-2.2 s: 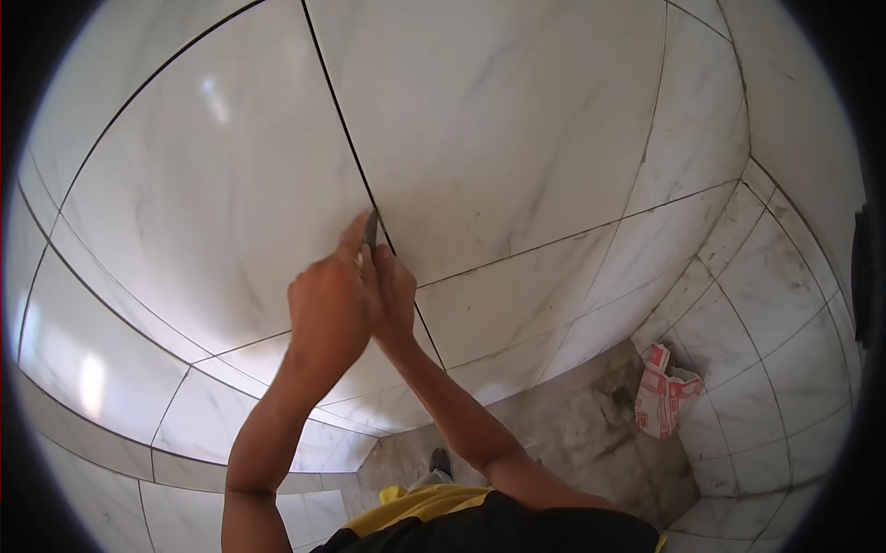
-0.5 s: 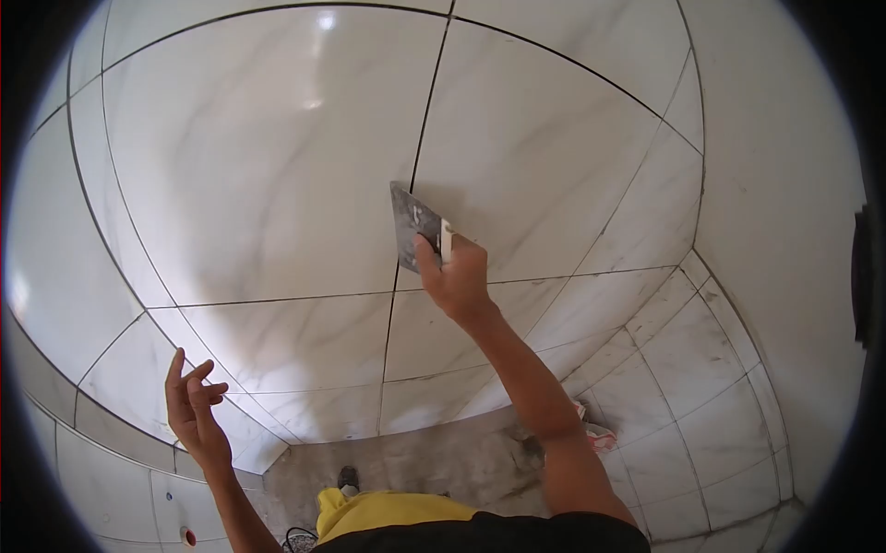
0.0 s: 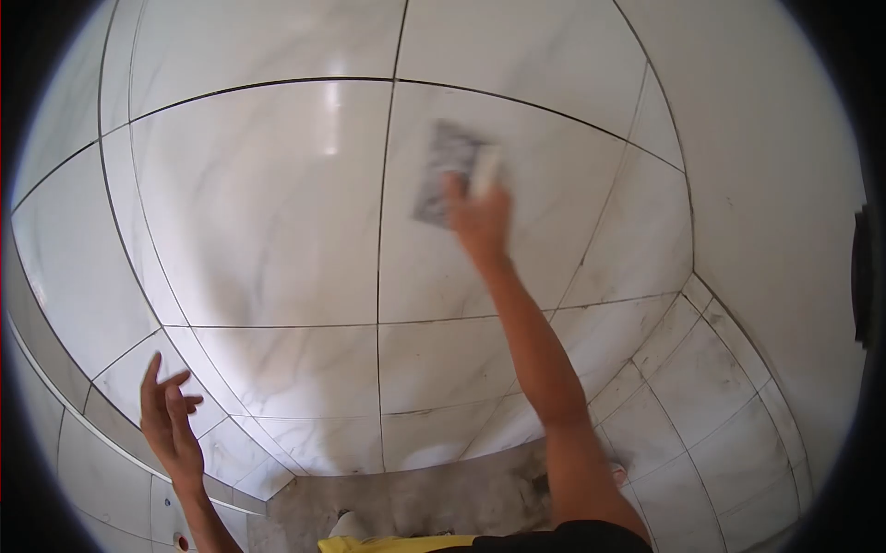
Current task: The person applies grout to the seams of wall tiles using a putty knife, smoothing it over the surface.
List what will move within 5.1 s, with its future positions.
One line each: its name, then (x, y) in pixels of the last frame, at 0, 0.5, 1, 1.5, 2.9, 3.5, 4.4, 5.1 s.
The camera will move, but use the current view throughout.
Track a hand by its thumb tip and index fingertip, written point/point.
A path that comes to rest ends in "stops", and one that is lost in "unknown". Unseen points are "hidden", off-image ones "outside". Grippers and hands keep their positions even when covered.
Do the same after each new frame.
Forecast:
metal putty knife with a pale grip: (455, 173) (462, 146) (438, 165) (430, 105) (387, 65) (382, 67) (401, 72) (403, 70)
left hand: (167, 385)/(157, 354) (158, 130)/(175, 95) (231, 33)/(240, 1) (225, 38)/(237, 4) (219, 42)/(231, 8) (220, 41)/(232, 8) (373, 68)/(363, 68) (347, 70)/(348, 65)
right hand: (447, 178)/(463, 189) (453, 145)/(466, 169) (462, 174)/(439, 134) (464, 131)/(435, 94) (417, 59)/(425, 60) (396, 64)/(399, 62) (435, 77)/(443, 75) (446, 75)/(456, 75)

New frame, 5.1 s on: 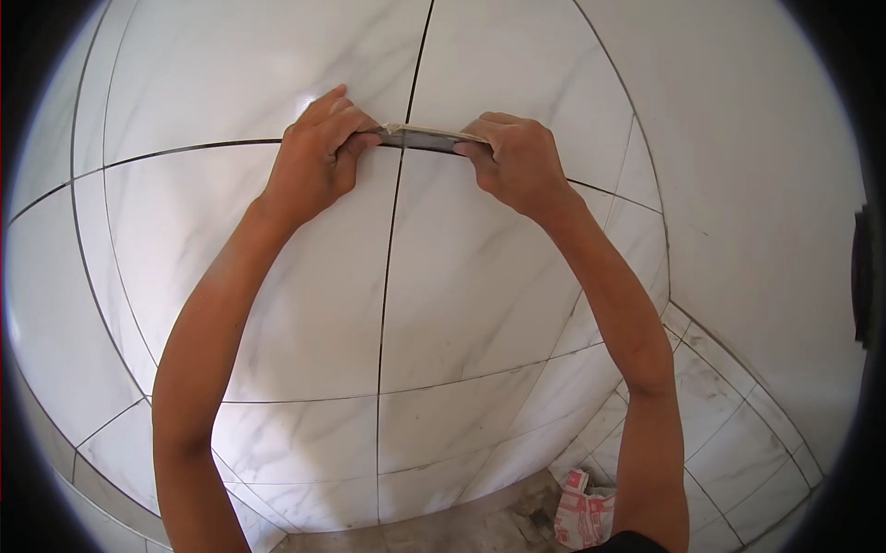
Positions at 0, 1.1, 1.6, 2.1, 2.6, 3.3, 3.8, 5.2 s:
metal putty knife with a pale grip: (421, 138) (407, 145) (426, 146) (414, 143) (415, 162) (407, 152) (413, 152) (406, 143)
left hand: (359, 133)/(363, 129) (324, 145)/(351, 141) (355, 138)/(370, 138) (332, 142)/(361, 136) (336, 156)/(363, 148) (334, 149)/(358, 141) (334, 151)/(358, 145) (327, 146)/(353, 135)
right hand: (464, 146)/(472, 145) (461, 153)/(466, 152) (472, 156)/(472, 156) (472, 155)/(468, 152) (482, 177)/(463, 163) (480, 163)/(473, 166) (477, 164)/(464, 158) (472, 156)/(461, 150)

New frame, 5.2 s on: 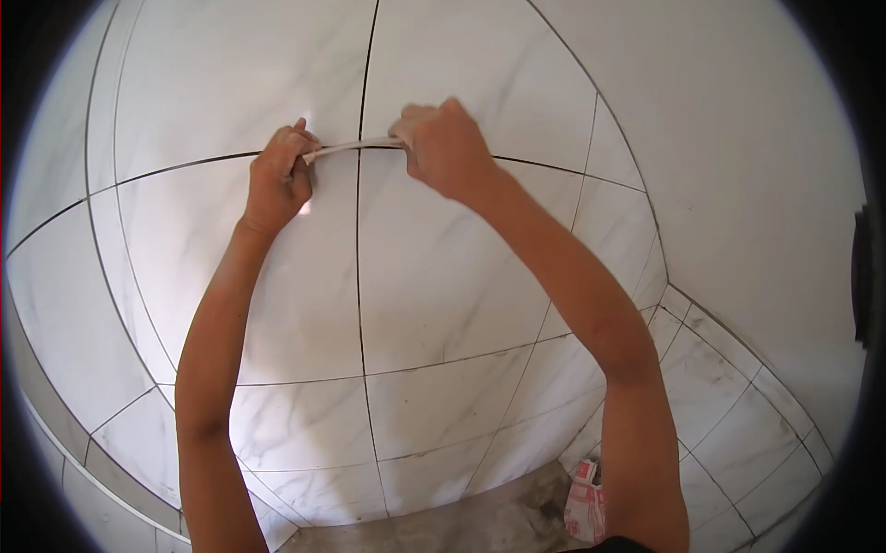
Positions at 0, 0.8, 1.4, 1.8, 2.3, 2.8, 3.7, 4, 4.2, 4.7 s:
metal putty knife with a pale grip: (354, 144) (447, 164) (426, 192) (391, 188) (555, 185) (558, 202) (574, 185) stops
left hand: (292, 154)/(308, 143) (269, 62)/(280, 38) (267, 64)/(279, 38) (261, 66)/(277, 41) (258, 64)/(273, 40) (250, 73)/(260, 48) unknown
right hand: (416, 148)/(404, 144) (429, 178)/(450, 193) (448, 213)/(426, 176) (433, 208)/(411, 178) (568, 204)/(562, 181) (575, 226)/(561, 201) (583, 214)/(577, 182) (585, 210)/(577, 182) (586, 212)/(580, 189) (582, 204)/(578, 188)

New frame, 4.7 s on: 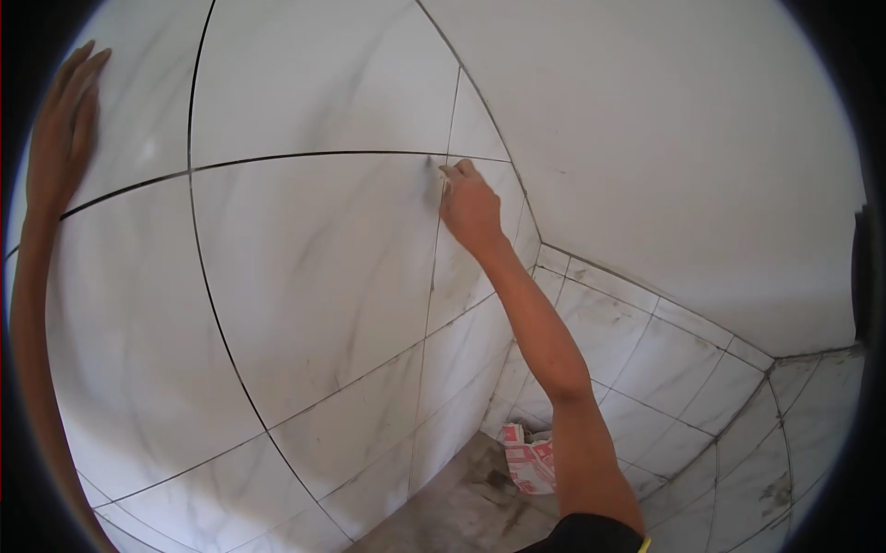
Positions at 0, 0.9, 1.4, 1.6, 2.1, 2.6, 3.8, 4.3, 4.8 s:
metal putty knife with a pale grip: (439, 173) (459, 172) (465, 174) (378, 183) (403, 164) (466, 164) (405, 190) (384, 198) (413, 167)
right hand: (453, 188)/(446, 171) (469, 192)/(457, 167) (475, 192)/(466, 169) (397, 205)/(381, 177) (420, 184)/(398, 160) (470, 178)/(453, 160) (406, 217)/(394, 188) (396, 212)/(377, 188) (434, 194)/(413, 170)

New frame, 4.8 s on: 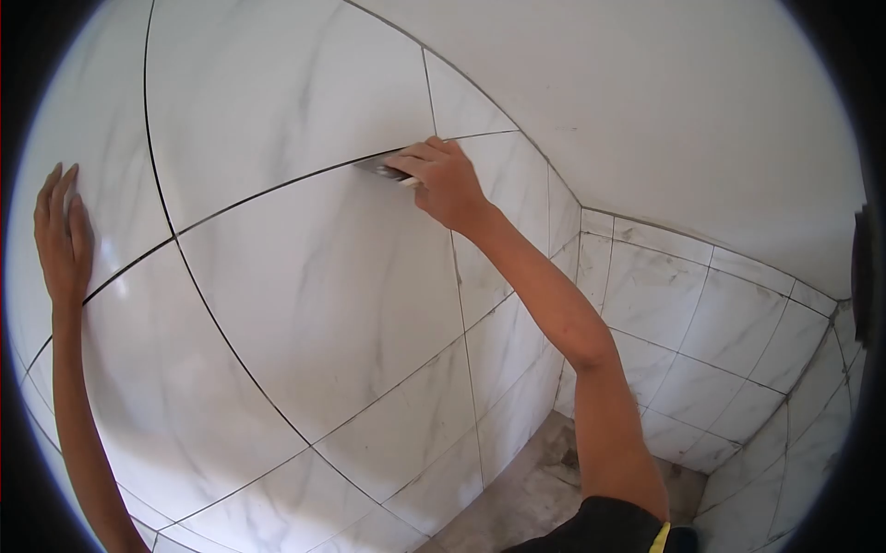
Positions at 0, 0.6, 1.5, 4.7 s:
metal putty knife with a pale grip: (389, 167) (364, 382) (374, 201) hidden
right hand: (421, 189)/(388, 171) (379, 401)/(355, 372) (380, 227)/(388, 209) unknown

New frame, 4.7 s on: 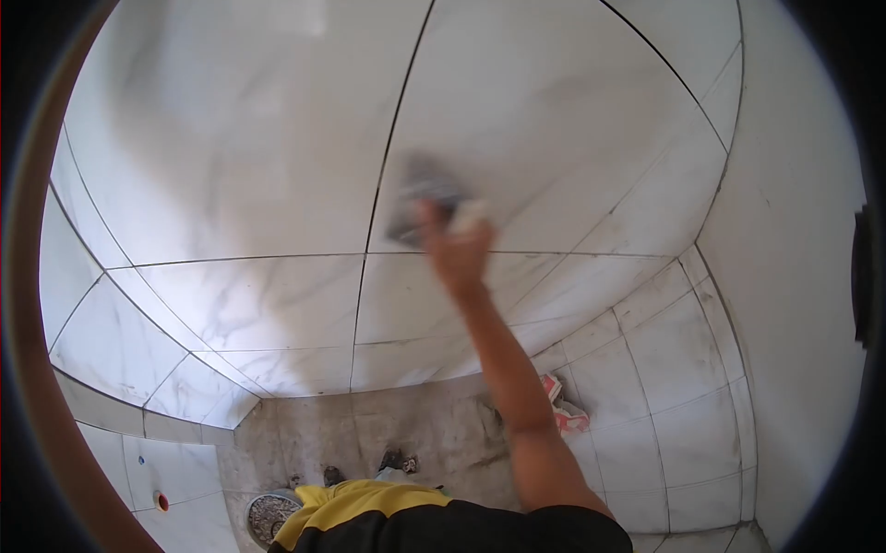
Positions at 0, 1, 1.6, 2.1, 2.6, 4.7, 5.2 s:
metal putty knife with a pale grip: hidden hidden (417, 223) (592, 218) (619, 204) hidden hidden

